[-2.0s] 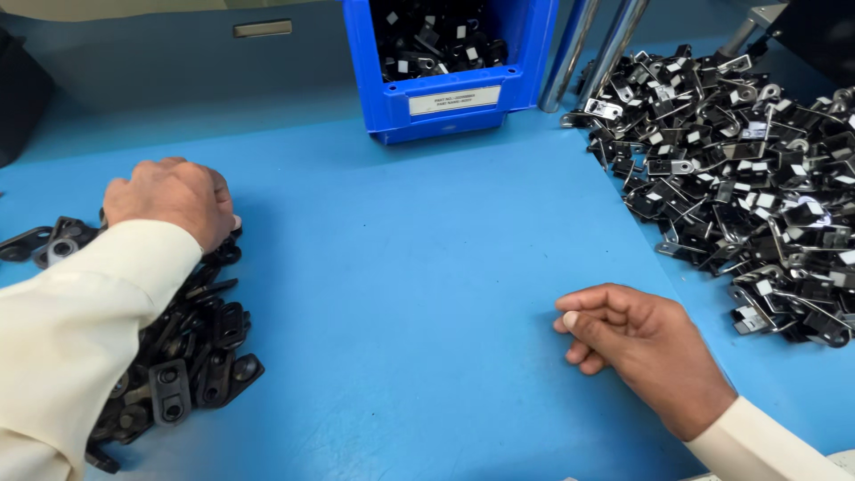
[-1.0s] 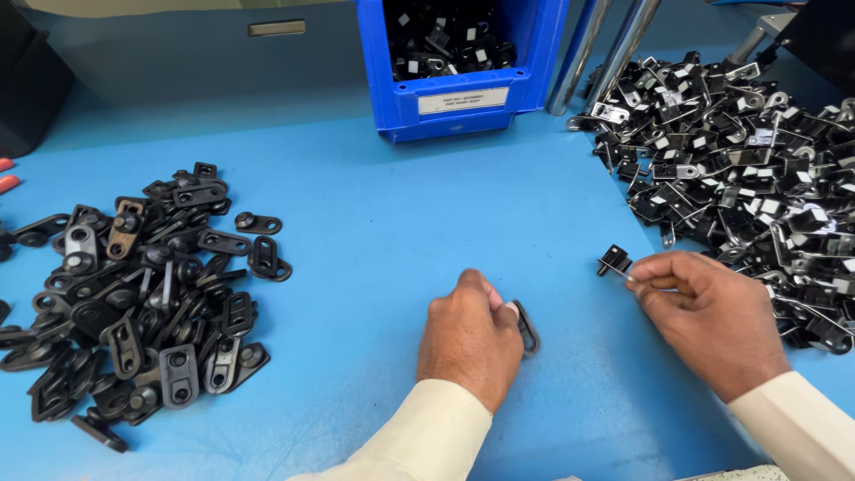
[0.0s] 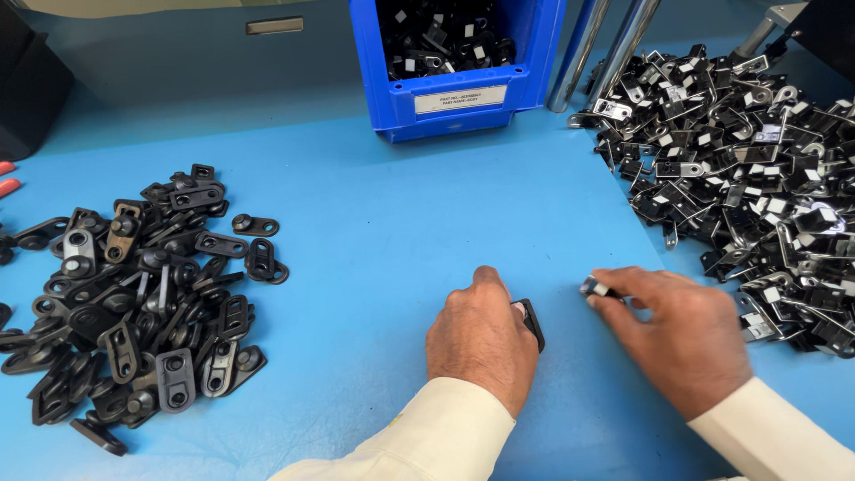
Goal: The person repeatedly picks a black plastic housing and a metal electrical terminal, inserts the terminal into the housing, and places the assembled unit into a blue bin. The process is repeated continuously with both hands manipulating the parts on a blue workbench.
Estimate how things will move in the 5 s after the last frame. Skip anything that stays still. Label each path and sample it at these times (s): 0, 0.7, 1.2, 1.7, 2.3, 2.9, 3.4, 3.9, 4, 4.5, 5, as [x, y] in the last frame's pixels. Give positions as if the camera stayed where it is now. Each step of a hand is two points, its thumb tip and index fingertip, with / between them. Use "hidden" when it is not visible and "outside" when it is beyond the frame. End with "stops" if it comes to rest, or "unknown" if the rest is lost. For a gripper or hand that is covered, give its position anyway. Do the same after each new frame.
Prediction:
black oblong plastic housing: [530, 325] [549, 328] [548, 319] [547, 321] [545, 322] [530, 302] [551, 323] [527, 300] [534, 299] [524, 295] [526, 289]
metal terminal with black and white block: [596, 287] [570, 317] [563, 324] [568, 305] [555, 313] [540, 301] [553, 315] [528, 297] [534, 295] [522, 291] [525, 287]
left hand: [512, 311]/[497, 314] [531, 310]/[523, 317] [532, 308]/[532, 318] [552, 322]/[546, 316] [547, 322]/[529, 307] [540, 317]/[523, 288] [557, 333]/[545, 299] [532, 313]/[528, 271] [536, 311]/[529, 276] [530, 307]/[514, 284] [534, 301]/[510, 279]
right hand: [598, 302]/[600, 272] [569, 332]/[576, 305] [559, 341]/[560, 304] [568, 319]/[565, 295] [570, 306]/[561, 305] [579, 289]/[567, 309] [573, 302]/[570, 322] [545, 331]/[533, 298] [560, 317]/[550, 325] [555, 322]/[550, 310] [557, 309]/[544, 314]

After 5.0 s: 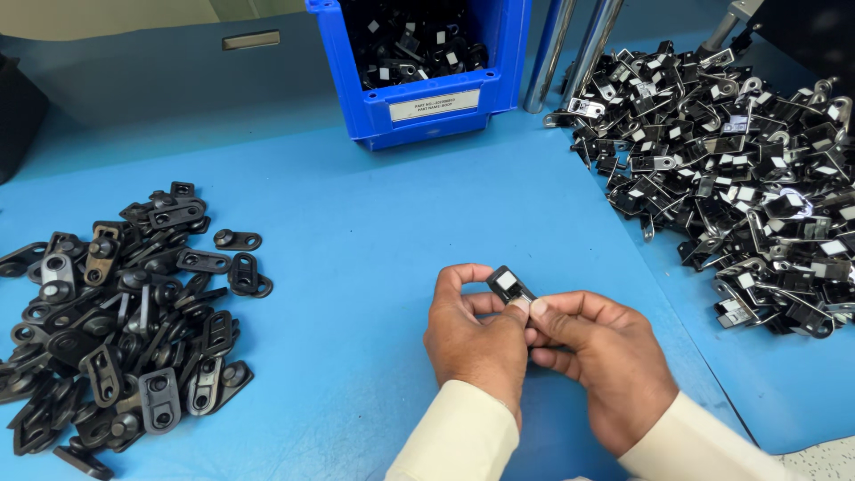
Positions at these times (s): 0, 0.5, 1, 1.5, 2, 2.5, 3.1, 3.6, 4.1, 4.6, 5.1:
black oblong plastic housing: [512, 289] [518, 305] [519, 290] [524, 298] [516, 301] [479, 258] hidden hidden hidden hidden hidden
metal terminal with black and white block: [510, 286] [529, 304] [521, 291] [529, 294] [521, 292] [478, 247] hidden hidden hidden hidden hidden
black oblong plastic housing: [243, 273] [243, 273] [243, 273] [243, 273] [243, 273] [243, 273] [278, 255] [462, 320] [471, 324] [476, 324] [494, 321]
metal terminal with black and white block: hidden hidden hidden hidden hidden hidden hidden hidden [547, 221] [545, 233] [534, 300]
left hand: [519, 300]/[495, 279] [526, 292]/[493, 278] [532, 289]/[520, 276] [531, 293]/[516, 286] [529, 321]/[510, 283] [471, 342]/[444, 307] [271, 265]/[267, 254] [447, 320]/[447, 304] [454, 313]/[455, 306] [459, 310]/[448, 303] [472, 306]/[470, 317]
right hand: [543, 307]/[531, 312] [551, 302]/[540, 305] [553, 292]/[545, 295] [546, 296]/[541, 293] [552, 289]/[540, 291] [499, 232]/[491, 229] [641, 196]/[643, 180] [596, 143]/[612, 140] [556, 225]/[565, 229] [549, 248]/[555, 230] [535, 314]/[534, 281]

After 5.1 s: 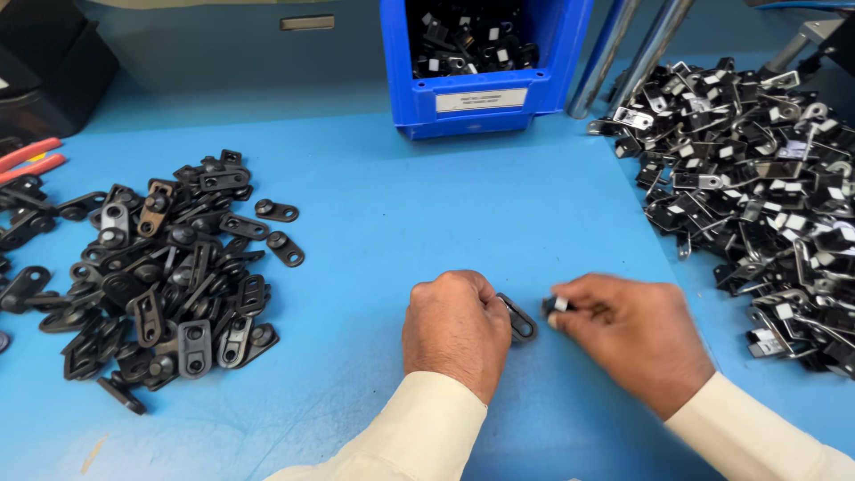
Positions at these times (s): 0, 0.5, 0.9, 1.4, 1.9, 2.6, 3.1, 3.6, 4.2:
black oblong plastic housing: [516, 318] [534, 325] [535, 319] [529, 315] [523, 312] [518, 314] [546, 320] [544, 327] [537, 322]
metal terminal with black and white block: [556, 306] [551, 317] [550, 314] [541, 312] [532, 310] [523, 311] [540, 312] [537, 322] [533, 319]
left hand: [493, 303]/[489, 313] [516, 312]/[510, 328] [529, 321]/[519, 331] [531, 347]/[530, 325] [526, 327]/[499, 292] [527, 329]/[510, 299] [551, 338]/[538, 297] [550, 341]/[533, 304] [544, 340]/[529, 305]
right hand: [555, 320]/[558, 287] [553, 335]/[558, 306] [549, 333]/[554, 302] [553, 328]/[548, 311] [552, 305]/[542, 306] [534, 307]/[532, 301] [551, 312]/[559, 326] [547, 311]/[556, 338] [556, 313]/[549, 334]

